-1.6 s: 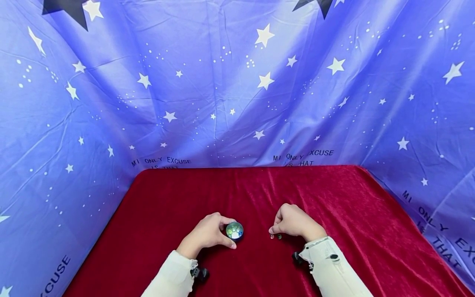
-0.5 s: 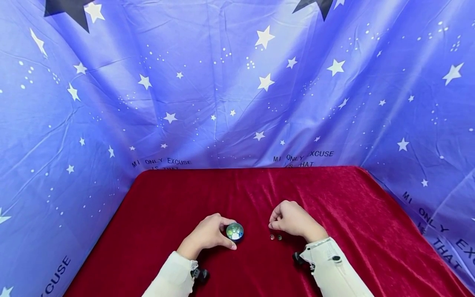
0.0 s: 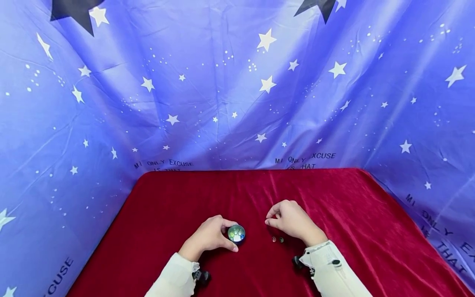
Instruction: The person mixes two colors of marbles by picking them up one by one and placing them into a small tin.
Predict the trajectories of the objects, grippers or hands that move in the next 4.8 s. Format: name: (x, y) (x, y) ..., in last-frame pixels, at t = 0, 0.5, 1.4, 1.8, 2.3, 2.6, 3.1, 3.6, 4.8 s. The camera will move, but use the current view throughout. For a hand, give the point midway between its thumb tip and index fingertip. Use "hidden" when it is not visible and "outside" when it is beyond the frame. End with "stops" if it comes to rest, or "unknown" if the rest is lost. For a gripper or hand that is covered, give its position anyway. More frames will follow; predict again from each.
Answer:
small glass marble: (266, 222) (262, 220) (254, 222) (251, 224) (245, 227) (245, 228) (244, 229) (244, 230) hidden
right hand: (273, 223) (269, 222) (260, 224) (257, 226) (252, 230) stops

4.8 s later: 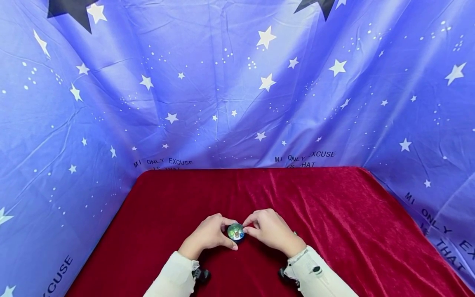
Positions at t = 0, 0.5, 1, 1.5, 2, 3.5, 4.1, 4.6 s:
right hand: (249, 230) (250, 230) (257, 228) (268, 227) (279, 228) (299, 230) stops

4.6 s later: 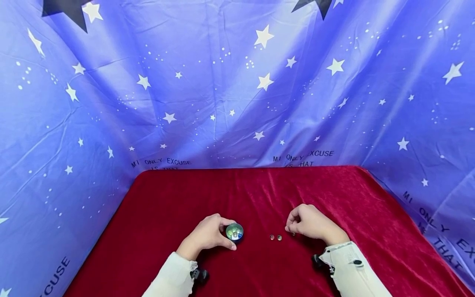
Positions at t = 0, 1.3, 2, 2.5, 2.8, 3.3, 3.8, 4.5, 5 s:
small glass marble: (286, 229) (280, 220) (275, 219) (266, 215) (264, 215) (257, 220) (252, 223) (246, 227) (243, 229)
right hand: (297, 230) (289, 222) (283, 222) (275, 218) (272, 217) (264, 222) (258, 225) (253, 230) (250, 232)

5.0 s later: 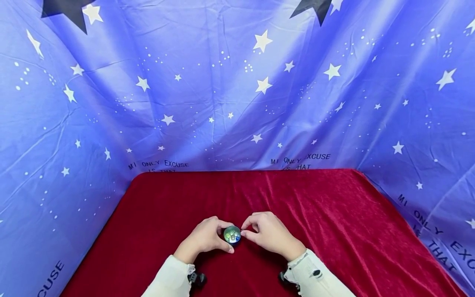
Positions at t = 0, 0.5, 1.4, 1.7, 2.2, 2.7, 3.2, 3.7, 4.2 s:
right hand: (248, 234) (245, 235) (244, 236) (243, 236) (244, 234) (248, 234) (255, 235) (266, 235) (276, 234)

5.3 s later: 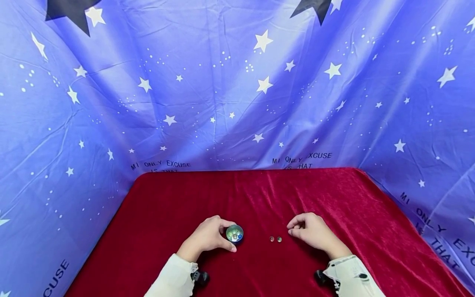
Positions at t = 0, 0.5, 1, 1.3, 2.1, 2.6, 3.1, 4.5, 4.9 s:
small green glass marble: hidden (293, 231) (289, 227) (284, 222) (275, 213) (266, 215) (258, 219) (242, 231) (240, 232)
right hand: (297, 232) (302, 233) (297, 230) (292, 225) (283, 217) (274, 217) (265, 220) (249, 233) (247, 234)

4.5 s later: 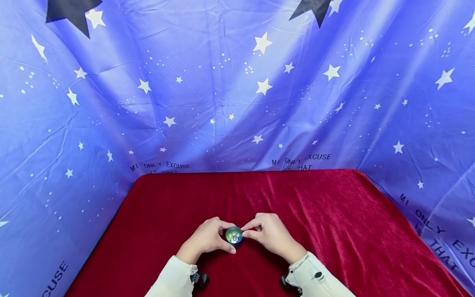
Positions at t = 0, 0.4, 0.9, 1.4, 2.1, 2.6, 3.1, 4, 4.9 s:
right hand: (248, 234) (246, 235) (244, 237) (243, 237) (247, 233) (254, 232) (261, 229) (277, 233) (286, 245)

